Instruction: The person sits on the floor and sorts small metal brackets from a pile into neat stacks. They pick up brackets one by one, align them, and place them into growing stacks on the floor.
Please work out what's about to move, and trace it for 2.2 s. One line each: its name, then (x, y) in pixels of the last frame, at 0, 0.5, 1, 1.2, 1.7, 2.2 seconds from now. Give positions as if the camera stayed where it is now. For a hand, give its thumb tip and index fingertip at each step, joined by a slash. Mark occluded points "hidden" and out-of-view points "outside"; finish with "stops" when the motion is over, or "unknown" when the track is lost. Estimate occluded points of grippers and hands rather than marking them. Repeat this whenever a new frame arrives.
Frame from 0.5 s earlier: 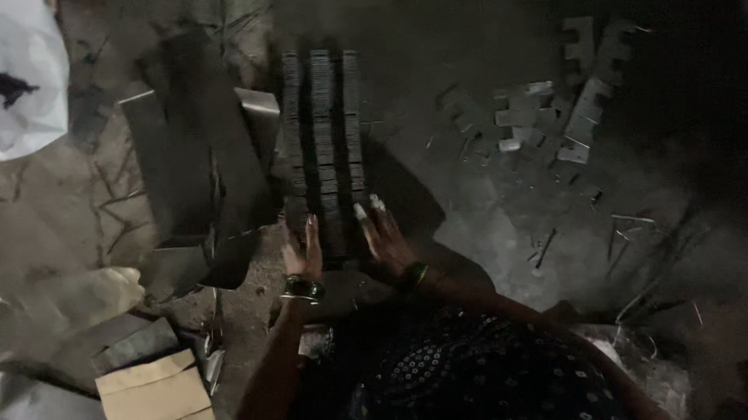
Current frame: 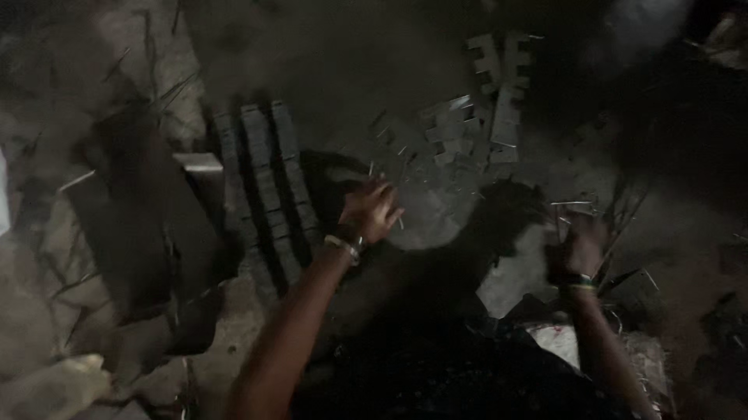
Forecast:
thin metal rod tool: (617, 224) (617, 205) (549, 56) (536, 159) (568, 262) (598, 227)
E-shaped metal bracket: (392, 133) (386, 137) (391, 153) (387, 178) (402, 211) (410, 215)
E-shaped metal bracket: (448, 113) (448, 113) (448, 113) (446, 129) hidden hidden
E-shaped metal bracket: hidden outside outside (483, 79) hidden hidden
left hand: (393, 209)/(388, 191) (404, 160)/(411, 134) (398, 180)/(396, 180) (400, 201)/(396, 199) (397, 235)/(396, 231) (408, 235)/(412, 217)
right hand: (545, 236)/(565, 220) (593, 223)/(615, 219) (535, 120)/(537, 128) (524, 235)/(534, 219) (552, 329)/(573, 306) (512, 215)/(523, 203)

